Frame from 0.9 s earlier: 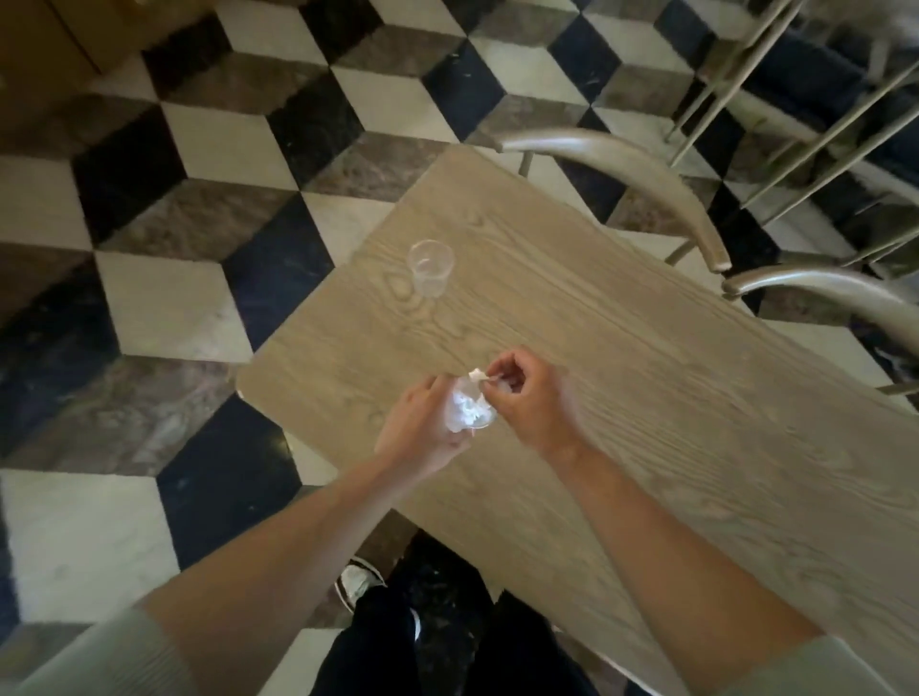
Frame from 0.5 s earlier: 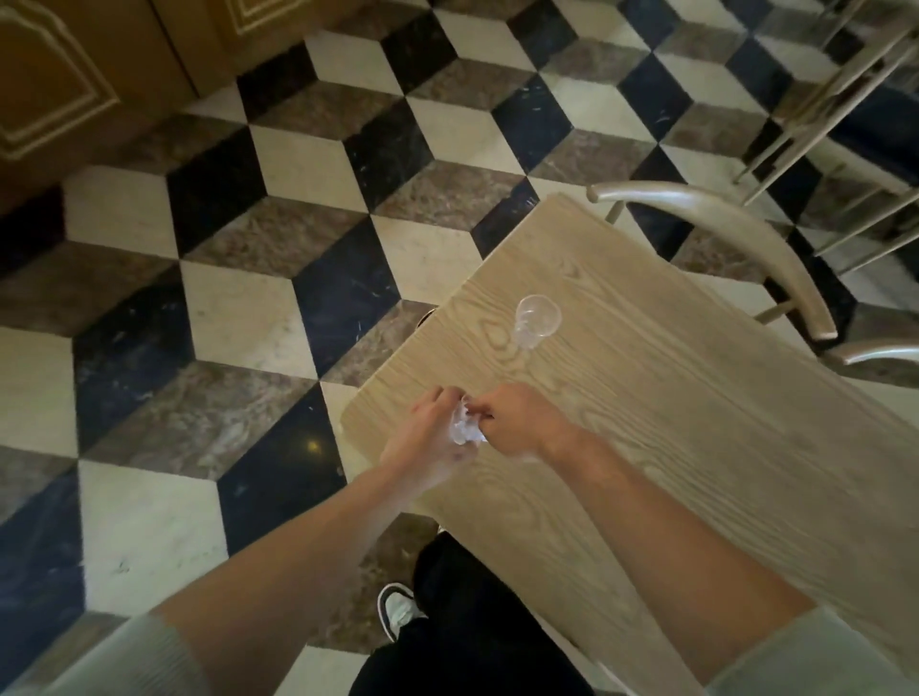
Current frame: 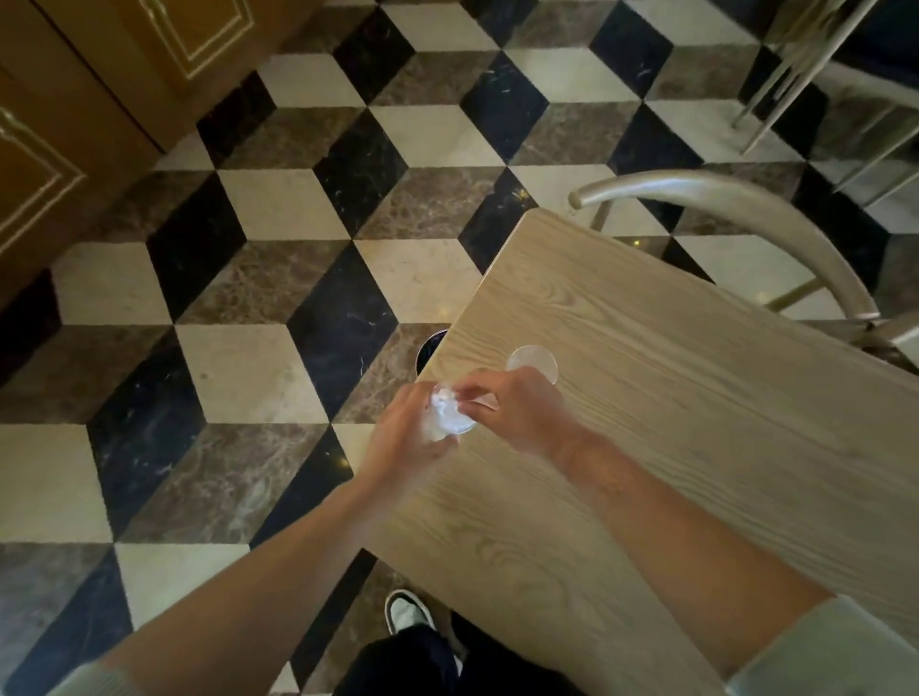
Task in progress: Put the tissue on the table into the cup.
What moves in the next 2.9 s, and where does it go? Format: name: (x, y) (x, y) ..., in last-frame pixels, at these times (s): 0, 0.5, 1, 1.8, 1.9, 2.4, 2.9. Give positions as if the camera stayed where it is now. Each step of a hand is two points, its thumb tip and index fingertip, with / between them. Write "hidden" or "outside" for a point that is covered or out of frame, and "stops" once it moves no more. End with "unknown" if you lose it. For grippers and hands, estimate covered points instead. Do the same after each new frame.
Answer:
crumpled white tissue: (449, 410) (441, 384) (320, 362) (264, 328) (271, 333) (252, 281) (372, 278)
clear plastic cup: (447, 416) (432, 389) (315, 366) (267, 324) (275, 328) (256, 278) (380, 277)
clear plastic cup: (531, 367) (536, 381) (354, 338) (303, 313) (305, 317) (291, 281) (402, 284)
left hand: (460, 433)/(445, 386) (434, 409)/(426, 364) (318, 387)/(311, 340) (287, 352)/(277, 294) (287, 355)/(285, 301) (256, 303)/(277, 254) (331, 265)/(355, 227)
right hand: (462, 401)/(455, 384) (507, 409)/(522, 379) (319, 363)/(328, 362) (276, 345)/(264, 315) (283, 345)/(271, 329) (253, 303)/(263, 280) (378, 286)/(378, 289)

